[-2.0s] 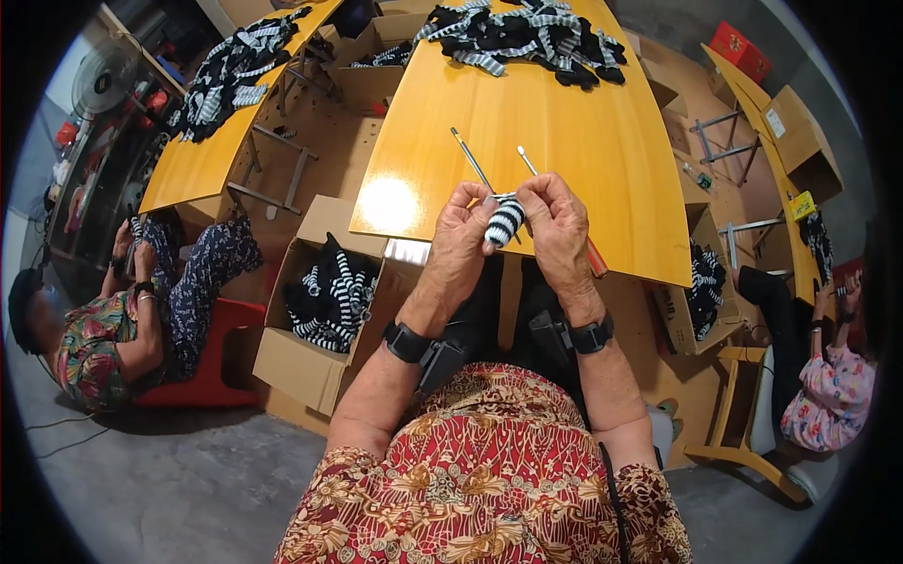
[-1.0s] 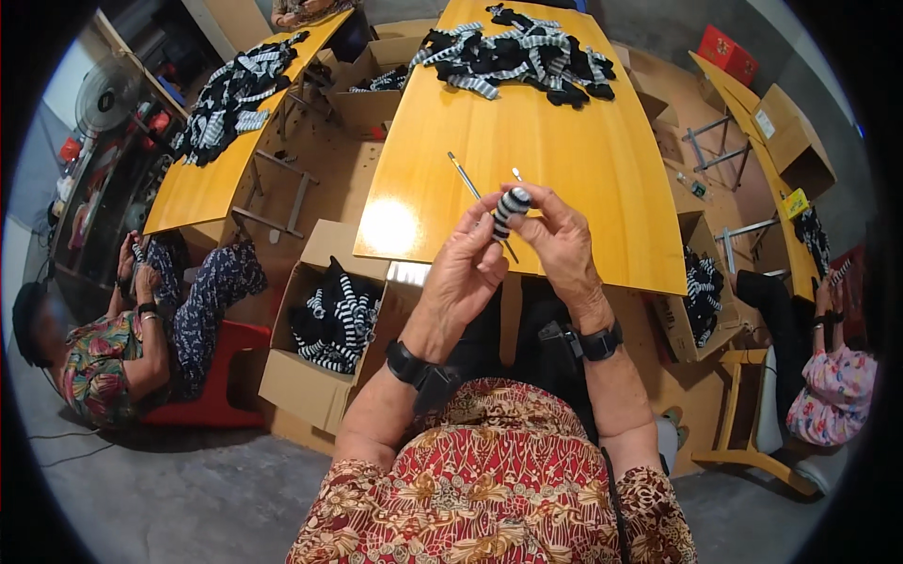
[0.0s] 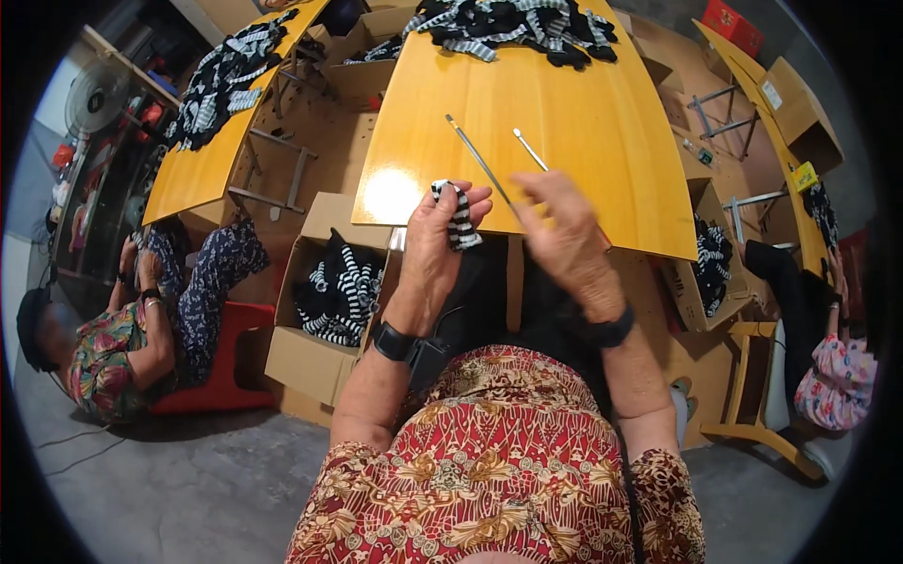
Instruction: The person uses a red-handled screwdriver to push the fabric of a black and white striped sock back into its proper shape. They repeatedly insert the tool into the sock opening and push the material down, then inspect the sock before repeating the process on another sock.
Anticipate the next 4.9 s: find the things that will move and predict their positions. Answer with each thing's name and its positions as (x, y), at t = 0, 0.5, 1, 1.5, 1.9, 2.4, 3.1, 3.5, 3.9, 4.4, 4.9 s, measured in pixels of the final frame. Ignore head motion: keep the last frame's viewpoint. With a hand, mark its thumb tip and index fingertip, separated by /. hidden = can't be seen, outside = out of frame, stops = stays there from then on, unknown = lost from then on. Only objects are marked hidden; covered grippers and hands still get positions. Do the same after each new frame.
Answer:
black and white striped sock: (457, 216) (426, 177) (421, 167) (430, 177) (431, 176) (437, 166) (453, 154) (483, 167) (477, 174) (442, 145) (458, 131)
red-handled screwdriver: (559, 183) (549, 192) (503, 246) (511, 251) (505, 255) (517, 249) (527, 252) (532, 236) (524, 235) (500, 236) (502, 214)
left hand: (451, 183)/(466, 182) (396, 155)/(415, 152) (387, 150)/(410, 146) (397, 155)/(419, 153) (403, 153)/(425, 148) (406, 147)/(417, 133) (478, 154)/(498, 133) (551, 209)/(573, 200) (432, 139)/(463, 110) (398, 122)/(433, 87) (414, 109)/(452, 76)
right hand: (529, 206)/(526, 185) (579, 229)/(574, 204) (555, 293)/(546, 263) (557, 298)/(548, 268) (549, 295)/(540, 268) (556, 300)/(545, 273) (564, 303)/(555, 273) (564, 288)/(555, 259) (566, 287)/(556, 255) (540, 291)/(530, 257) (540, 274)/(532, 240)

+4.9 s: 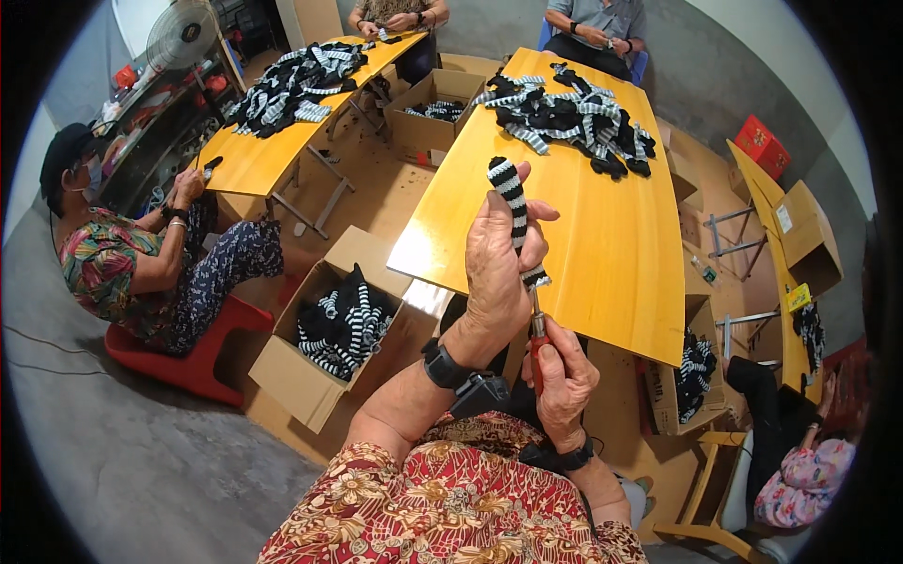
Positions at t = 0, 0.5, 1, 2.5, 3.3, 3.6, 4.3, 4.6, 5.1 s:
black and white striped sock: (516, 216) (513, 229) (491, 224) (508, 226) (500, 243) (511, 249) (500, 223) (515, 222) (517, 230)
red-handled screwdriver: (533, 290) (531, 291) (524, 294) (539, 298) (522, 297) (533, 309) (532, 300) (542, 297) (546, 302)
left hand: (490, 188)/(522, 170) (491, 207)/(523, 180) (448, 169)/(498, 143) (476, 180)/(521, 168) (453, 177)/(476, 174) (474, 188)/(488, 183) (469, 182)/(481, 176) (488, 190)/(491, 180) (514, 213)/(504, 175)

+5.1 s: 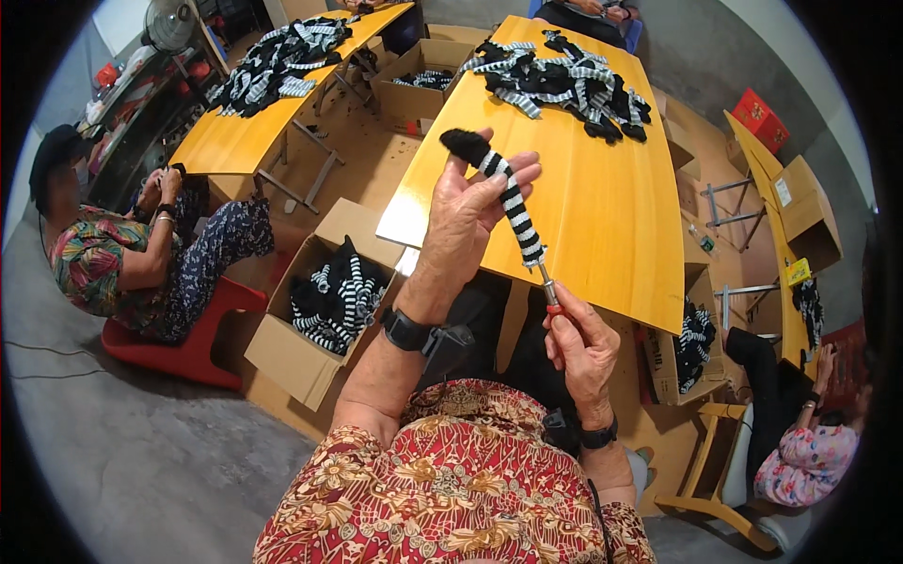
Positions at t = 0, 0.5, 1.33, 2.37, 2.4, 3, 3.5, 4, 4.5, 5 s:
black and white striped sock: (506, 190) (520, 219) (502, 211) (515, 198) (519, 196) (518, 206) (529, 216) (531, 232) (546, 238) (538, 223)
red-handled screwdriver: (540, 265) (544, 275) (527, 254) (535, 242) (536, 240) (540, 247) (553, 260) (555, 282) (571, 281) (561, 269)
left hand: (503, 172)/(492, 134) (516, 218)/(494, 164) (472, 161)/(485, 144) (487, 173)/(483, 162) (492, 177)/(487, 166) (493, 175)/(491, 176) (470, 176)/(455, 115) (489, 203)/(497, 186) (515, 223)/(519, 217) (497, 197)/(493, 167)
right hand: (559, 319)/(557, 287) (563, 329)/(561, 299) (551, 316)/(555, 286) (553, 302)/(556, 269) (552, 300)/(557, 267) (556, 297)/(559, 270) (570, 313)/(572, 281) (584, 327)/(570, 299) (601, 320)/(592, 296) (579, 319)/(574, 294)

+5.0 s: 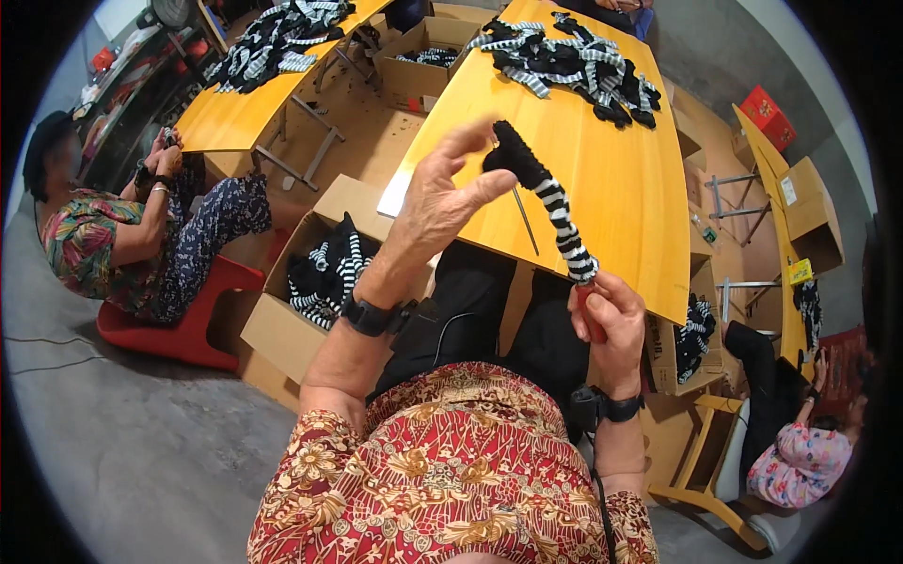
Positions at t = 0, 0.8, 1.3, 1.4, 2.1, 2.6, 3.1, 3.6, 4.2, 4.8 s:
black and white striped sock: (552, 199) (526, 205) (532, 209) (531, 206) (508, 205) (508, 189) (484, 192) (488, 176) (525, 228) (516, 203)
red-handled screwdriver: (574, 248) (553, 250) (544, 244) (545, 240) (544, 246) (530, 231) (524, 247) (572, 210) (565, 209) (559, 207)
left hand: (513, 168)/(508, 138) (497, 155)/(498, 145) (516, 172)/(525, 174) (516, 169)/(524, 173) (481, 148)/(486, 134) (477, 139)/(476, 113) (453, 144)/(456, 128) (476, 132)/(482, 122) (538, 144)/(541, 118) (526, 187)/(527, 166)
right hand: (591, 301)/(586, 275) (570, 296)/(571, 268) (553, 294)/(560, 265) (555, 287)/(561, 259) (568, 289)/(565, 258) (548, 281)/(551, 249) (541, 288)/(542, 256) (582, 230)/(583, 214) (537, 210)/(530, 220) (544, 175)/(545, 178)

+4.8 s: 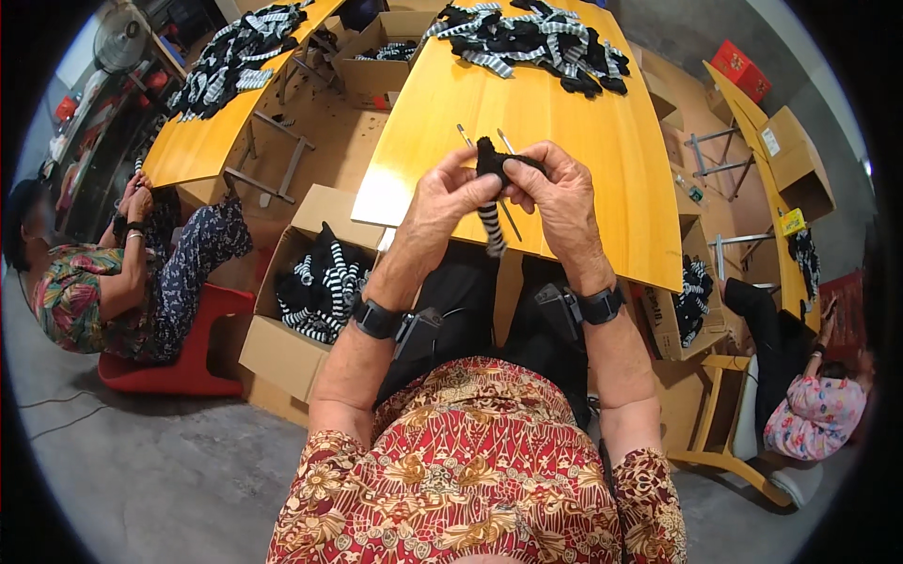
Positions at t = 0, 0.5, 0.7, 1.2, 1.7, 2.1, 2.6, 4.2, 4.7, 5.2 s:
black and white striped sock: (490, 195) (512, 191) (464, 198) (304, 235) (336, 243) stops
black and white striped sock: hidden hidden hidden hidden (553, 51) (552, 77) (539, 79) (543, 214) (559, 217) (553, 215)
black and white striped sock: hidden hidden hidden hidden hidden (571, 66) (553, 87) (558, 103) stops
left hand: (496, 178)/(495, 156) (485, 242)/(499, 239) (421, 260)/(437, 224) (308, 259)/(308, 236) (326, 271)/(320, 268) (319, 251)/(316, 248) (380, 195)/(380, 172) (550, 246)/(551, 236) (546, 232)/(547, 228) (538, 225)/(542, 226)
right hand: (513, 163)/(515, 166) (554, 134)/(552, 138) (526, 161)/(510, 155) (606, 103)/(603, 108) (567, 52)/(564, 50) (551, 94)/(552, 99) (585, 69)/(572, 66) (561, 242)/(559, 237) (562, 236)/(559, 229) (553, 235)/(552, 232)

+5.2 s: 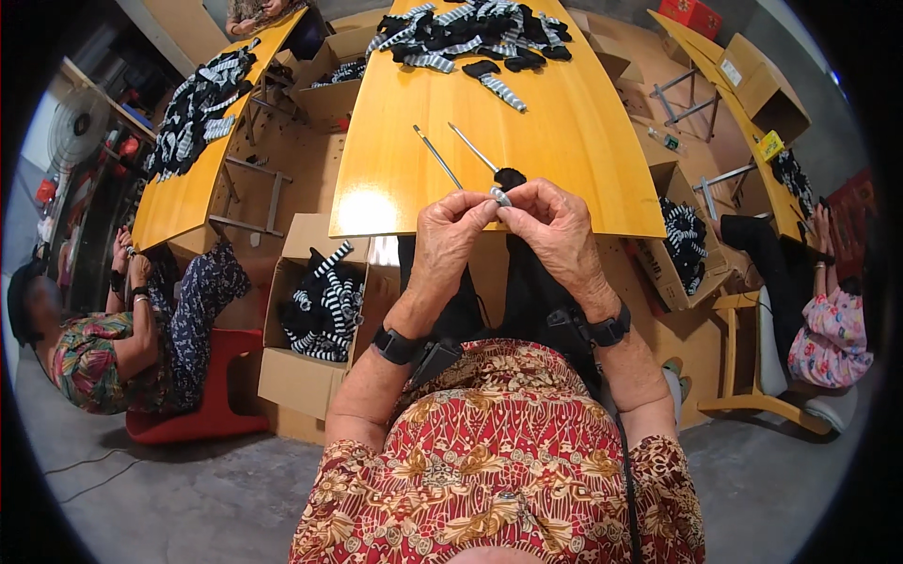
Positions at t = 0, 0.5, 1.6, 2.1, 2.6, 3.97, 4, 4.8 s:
black and white striped sock: (504, 189) (516, 198) (497, 231) (511, 220) (498, 213) (495, 232) (494, 232) (512, 219)
left hand: (493, 202)/(499, 202) (505, 189)/(509, 198) (487, 219)/(485, 226) (502, 217)/(505, 222) (502, 216)/(497, 228) (490, 230)/(489, 226) (489, 232)/(488, 228) (510, 241)/(506, 220)
right hand: (507, 208)/(507, 205) (524, 185)/(516, 188) (509, 218)/(504, 223) (522, 214)/(529, 213) (509, 217)/(505, 219) (506, 223)/(505, 230) (505, 225)/(504, 232) (528, 231)/(530, 228)

